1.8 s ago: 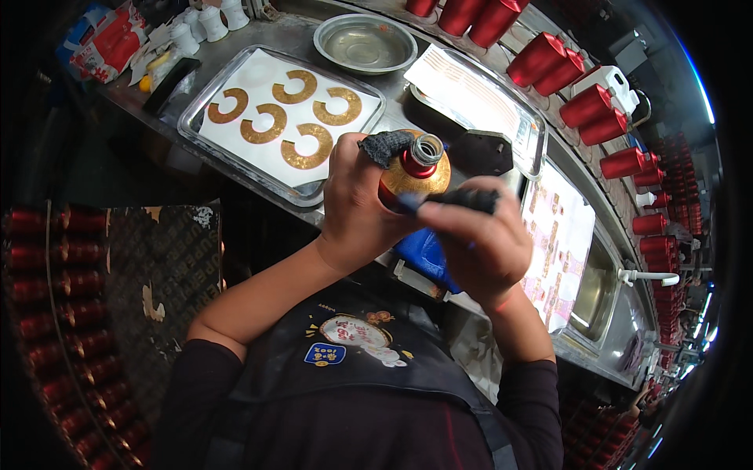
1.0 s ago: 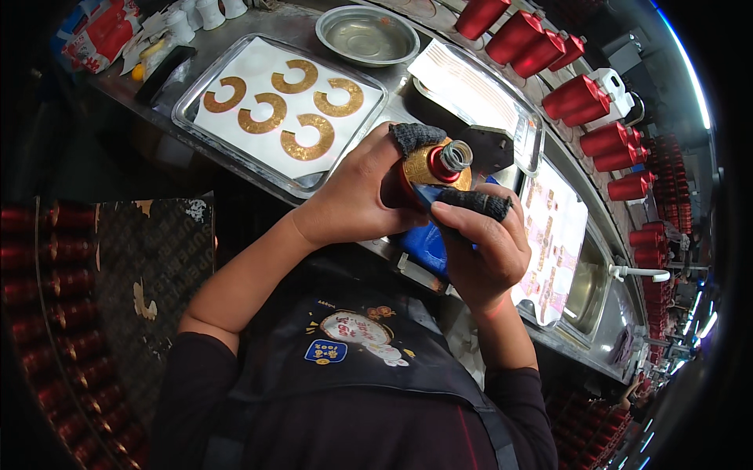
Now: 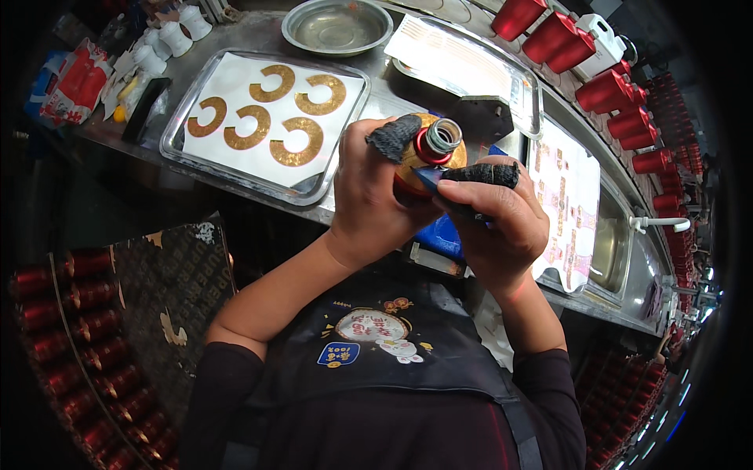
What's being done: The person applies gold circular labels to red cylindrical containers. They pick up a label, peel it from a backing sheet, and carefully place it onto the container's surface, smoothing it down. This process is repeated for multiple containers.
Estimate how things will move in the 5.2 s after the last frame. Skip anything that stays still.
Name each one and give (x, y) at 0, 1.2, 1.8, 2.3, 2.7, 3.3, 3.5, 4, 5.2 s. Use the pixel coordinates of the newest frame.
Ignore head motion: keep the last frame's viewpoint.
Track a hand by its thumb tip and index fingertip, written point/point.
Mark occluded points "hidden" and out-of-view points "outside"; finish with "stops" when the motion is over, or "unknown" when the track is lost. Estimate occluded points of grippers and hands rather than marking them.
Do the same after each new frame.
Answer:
red bottle with gold shoulder: (425, 163) (423, 166) (420, 160) (420, 164) (418, 169) (418, 161) (418, 152) (416, 156) (483, 195)
blue scraper with black grip: (441, 184) (485, 166) (486, 126) (464, 108) (427, 107) (495, 161) (442, 212) (407, 219) hidden
left hand: (444, 204)/(423, 124) (433, 201)/(399, 130) (409, 237)/(402, 123) (422, 223)/(411, 126) (422, 226)/(394, 122) (438, 217)/(409, 128) (448, 195)/(407, 127) (429, 195)/(393, 132) (504, 181)/(457, 144)
right hand: (451, 198)/(445, 183) (468, 157)/(480, 141) (463, 113)/(469, 103) (449, 108)/(448, 93) (402, 109)/(395, 87) (480, 174)/(481, 158) (455, 220)/(451, 210) (429, 229)/(418, 217) (461, 272)/(492, 221)

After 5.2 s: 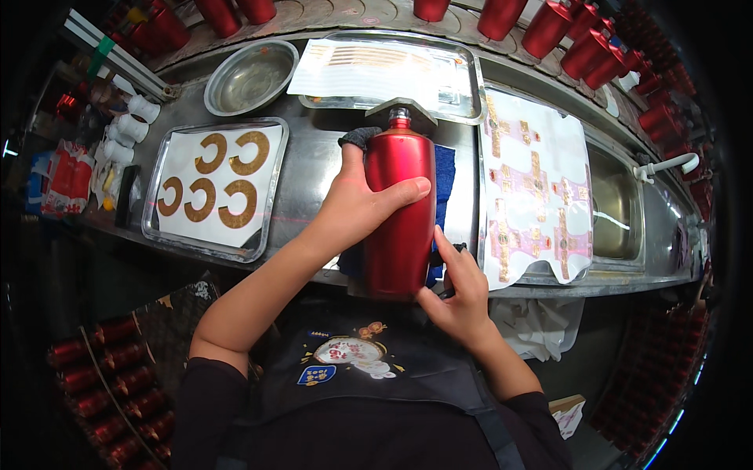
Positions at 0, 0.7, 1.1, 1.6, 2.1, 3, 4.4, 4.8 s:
blue scraper with black grip: hidden (472, 301) (472, 294) (505, 145) (485, 309) (455, 315) (456, 316) (454, 308)
thin gold strip label: hidden hidden hidden (480, 85) (430, 255) (400, 261) (407, 262) (406, 258)
left hand: (427, 186)/(378, 157) (312, 75)/(287, 73) (307, 65)/(286, 62) (464, 68)/(455, 42) (400, 249)/(380, 192) (363, 248)/(343, 220) (387, 259)/(364, 198) (385, 255)/(365, 198)
right hand: (420, 287)/(436, 229) (465, 265)/(465, 217) (467, 258)/(465, 214) (491, 100)/(488, 57) (456, 260)/(457, 262) (433, 266)/(439, 270) (434, 265)/(439, 269) (432, 258)/(438, 265)

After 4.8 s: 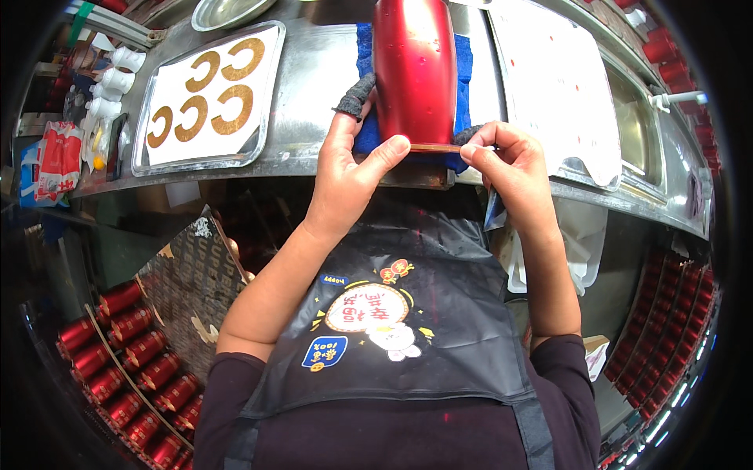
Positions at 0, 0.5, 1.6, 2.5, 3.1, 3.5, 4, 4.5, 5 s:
thin gold strip label: (433, 147) (441, 149) (414, 149) (432, 151) (421, 150) (420, 152) (434, 152) (416, 151) (422, 152)
left hand: (409, 140)/(378, 82) (407, 185)/(404, 155) (409, 165)/(421, 151) (389, 171)/(408, 147) (405, 155)/(407, 100) (378, 181)/(375, 150) (388, 168)/(411, 149) (395, 155)/(400, 107) (382, 178)/(386, 149)
right hand: (464, 147)/(471, 156) (462, 150)/(469, 157) (453, 149)/(456, 154) (457, 154)/(460, 158) (450, 156)/(454, 160) (462, 157)/(465, 162) (457, 155)/(460, 159) (450, 157)/(454, 160) (460, 153)/(463, 160)

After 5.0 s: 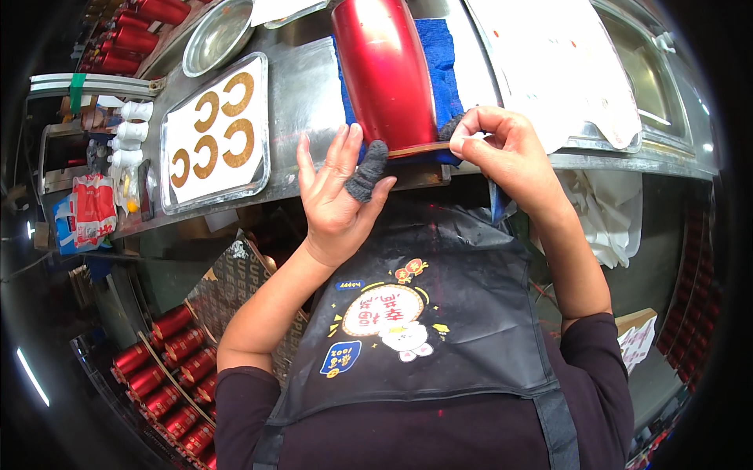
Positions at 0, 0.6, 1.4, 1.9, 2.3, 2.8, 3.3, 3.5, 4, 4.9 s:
blue scraper with black grip: (498, 202) (491, 205) (498, 197) (491, 212) (494, 203) (483, 204) (491, 205) (491, 202) (486, 199) (459, 215)
thin gold strip label: (416, 149) (407, 152) (401, 151) (406, 153) (420, 150) (402, 151) (409, 152) (415, 151) (409, 153) (401, 156)
left hand: (386, 182)/(380, 154) (402, 160)/(384, 112) (410, 170)/(410, 153) (385, 187)/(365, 150) (384, 176)/(386, 148) (395, 163)/(378, 122) (381, 183)/(374, 155) (382, 179)/(383, 152) (406, 158)/(396, 111) (377, 160)/(354, 116)
right hand: (454, 143)/(459, 150) (444, 151)/(449, 155) (450, 143)/(455, 147) (445, 149)/(452, 154) (449, 144)/(455, 147) (436, 149)/(443, 153) (444, 146)/(452, 153) (444, 146)/(451, 152) (440, 145)/(448, 150) (416, 143)/(436, 127)

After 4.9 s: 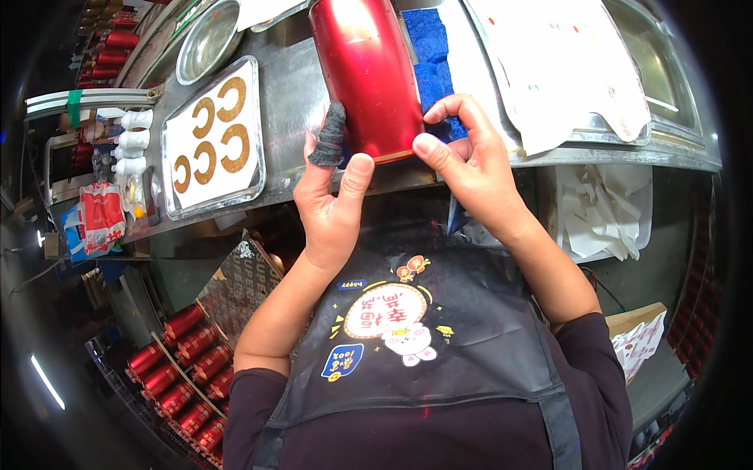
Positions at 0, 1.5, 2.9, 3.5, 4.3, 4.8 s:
red bottle with gold shoulder: (367, 73) (367, 73) (368, 67) (367, 71) (374, 66) (380, 63)
thin gold strip label: (394, 156) (392, 154) (379, 149) (377, 153) (381, 154) (384, 155)
left hand: (370, 161)/(345, 117) (392, 146)/(341, 90) (398, 179)/(382, 169) (384, 158)/(346, 112) (406, 142)/(364, 91) (398, 145)/(348, 83)
right hand: (408, 143)/(430, 124) (433, 190)/(425, 183) (428, 144)/(428, 120) (426, 185)/(412, 163) (442, 180)/(410, 165) (441, 180)/(410, 163)

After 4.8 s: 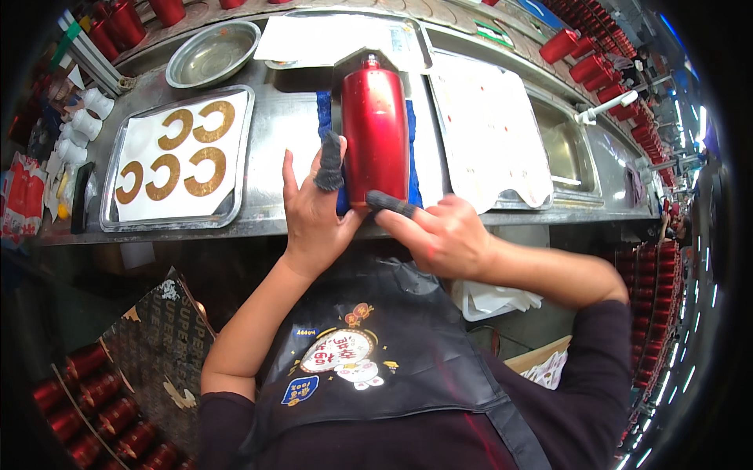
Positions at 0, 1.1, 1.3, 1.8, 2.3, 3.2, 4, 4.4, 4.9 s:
blue scraper with black grip: hidden hidden hidden hidden (550, 170) (558, 179) (557, 151) (461, 93) (428, 220)
thin gold strip label: (360, 206) (364, 208) (365, 207) (357, 212) (358, 219) (363, 223) (380, 216) (377, 209) (377, 209)
pink and gold printed decal: hidden hidden hidden hidden hidden (541, 159) (545, 116) (412, 25) (383, 132)
left hand: (365, 201)/(352, 141) (366, 206)/(339, 149) (365, 206)/(334, 146) (345, 209)/(314, 151) (339, 211)/(300, 163) (338, 214)/(305, 162) (380, 227)/(371, 163) (317, 29)/(354, 56) (355, 150)/(330, 139)
right hand: (402, 230)/(382, 214) (396, 233)/(392, 218) (397, 237)/(391, 220) (454, 187)/(454, 169) (542, 142)/(538, 151) (550, 159)/(553, 162) (553, 118)/(551, 113) (447, 16)/(445, 20) (422, 150)/(420, 142)

